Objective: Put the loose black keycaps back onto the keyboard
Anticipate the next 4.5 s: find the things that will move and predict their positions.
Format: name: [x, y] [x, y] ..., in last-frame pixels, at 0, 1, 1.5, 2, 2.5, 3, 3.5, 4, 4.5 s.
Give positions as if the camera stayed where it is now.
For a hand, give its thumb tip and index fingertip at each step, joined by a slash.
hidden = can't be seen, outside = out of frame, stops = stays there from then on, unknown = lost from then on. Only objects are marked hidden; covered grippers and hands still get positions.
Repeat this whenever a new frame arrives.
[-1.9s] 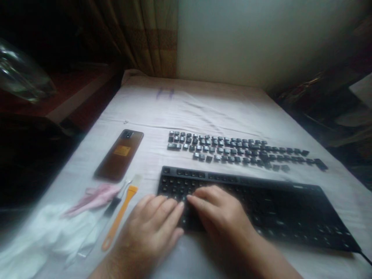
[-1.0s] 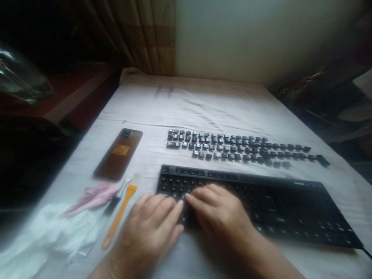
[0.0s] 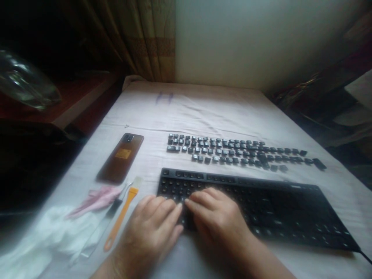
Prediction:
black keycap: [195, 158] [195, 158] [195, 158] [194, 158] [196, 167] [192, 201] stops
left hand: [179, 222]/[182, 208] [163, 206]/[172, 203] [158, 198]/[164, 189] [157, 199]/[163, 191] [160, 204]/[167, 195] [180, 227]/[190, 216] [184, 226]/[190, 208] stops
right hand: [196, 207]/[185, 208] [216, 197]/[203, 195] [207, 162]/[204, 164] [196, 159]/[197, 159] [199, 170]/[197, 167] [194, 205]/[192, 201] [196, 203]/[192, 200] [197, 202]/[192, 200] [206, 205]/[195, 202]

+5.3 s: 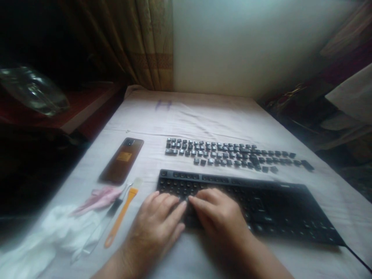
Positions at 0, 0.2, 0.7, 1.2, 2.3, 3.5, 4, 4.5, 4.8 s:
right hand: [199, 203]/[189, 201] [199, 203]/[190, 201] [199, 203]/[189, 200] [198, 204]/[189, 201] [199, 202]/[186, 198] [192, 196]/[188, 201] [192, 196]/[188, 201] stops

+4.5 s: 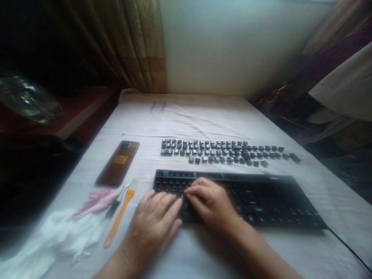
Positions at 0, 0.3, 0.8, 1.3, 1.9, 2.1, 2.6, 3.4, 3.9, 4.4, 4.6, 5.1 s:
black keycap: [191, 160] [191, 160] [191, 160] [190, 160] [194, 199] [193, 198] [191, 198] [190, 196] [190, 195] [190, 197] stops
left hand: [179, 217]/[182, 203] [177, 217]/[181, 202] [176, 217]/[181, 203] [175, 218]/[181, 203] [181, 223]/[188, 213] [182, 220]/[190, 209] [186, 217]/[190, 204] stops
right hand: [189, 193]/[184, 197] [189, 192]/[185, 197] [197, 160]/[195, 159] [192, 161]/[191, 159] [197, 202]/[193, 198] [196, 201]/[192, 197] [195, 200]/[191, 198] [204, 200]/[191, 197] [203, 199]/[191, 198] stops

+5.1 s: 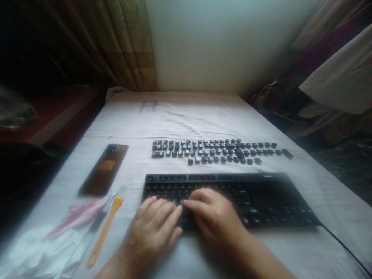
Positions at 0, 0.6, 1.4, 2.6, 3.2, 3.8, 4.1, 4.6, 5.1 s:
black keycap: [191, 162] [191, 162] [190, 162] [201, 184] [201, 185] [196, 195] [192, 202] [190, 204] [192, 199]
left hand: [178, 225]/[181, 211] [176, 226]/[180, 210] [176, 225]/[181, 211] [175, 223]/[182, 211] [175, 224]/[181, 211] [177, 225]/[182, 211] [178, 226]/[184, 212] [183, 227]/[187, 210] [184, 227]/[188, 209]
right hand: [196, 206]/[184, 206] [194, 206]/[184, 208] [192, 162]/[191, 162] [204, 183]/[200, 185] [204, 186]/[200, 184] [199, 198]/[196, 195] [194, 205]/[190, 202] [194, 205]/[190, 203] [196, 197]/[190, 199]

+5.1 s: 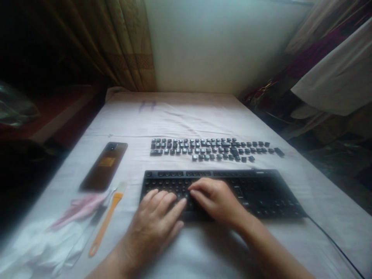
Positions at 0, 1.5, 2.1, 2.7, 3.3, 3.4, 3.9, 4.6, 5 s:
black keycap: [195, 157] [195, 157] [195, 157] [195, 157] [195, 157] [196, 158] [199, 198] [197, 199] [195, 199]
left hand: [181, 219]/[185, 203] [182, 219]/[185, 204] [180, 220]/[184, 204] [179, 220]/[185, 204] [177, 219]/[185, 205] [178, 219]/[186, 207] [181, 222]/[189, 212] [190, 217]/[193, 202] [190, 217]/[192, 202]
right hand: [192, 192]/[187, 194] [190, 194]/[189, 200] [195, 188]/[193, 192] [197, 159]/[195, 157] [196, 159]/[195, 157] [197, 160]/[195, 158] [199, 200]/[197, 196] [197, 198]/[194, 196] [196, 199]/[192, 197]

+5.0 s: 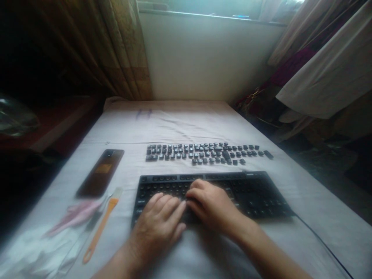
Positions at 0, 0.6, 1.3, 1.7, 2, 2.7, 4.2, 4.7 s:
black keyboard: [210, 197] [210, 197] [210, 197] [210, 197] [210, 197] [210, 197] [207, 200] [206, 208]
left hand: [182, 218]/[185, 204] [184, 220]/[185, 204] [183, 220]/[187, 205] [184, 220]/[187, 204] [184, 219]/[186, 204] [184, 220]/[186, 205] [172, 222]/[178, 207] [177, 226]/[184, 210]
right hand: [190, 201]/[186, 200] [191, 198]/[186, 196] [189, 194]/[188, 198] [191, 193]/[188, 195] [191, 194]/[188, 196] [190, 195]/[188, 199] [201, 178]/[195, 178] [206, 166]/[201, 167]

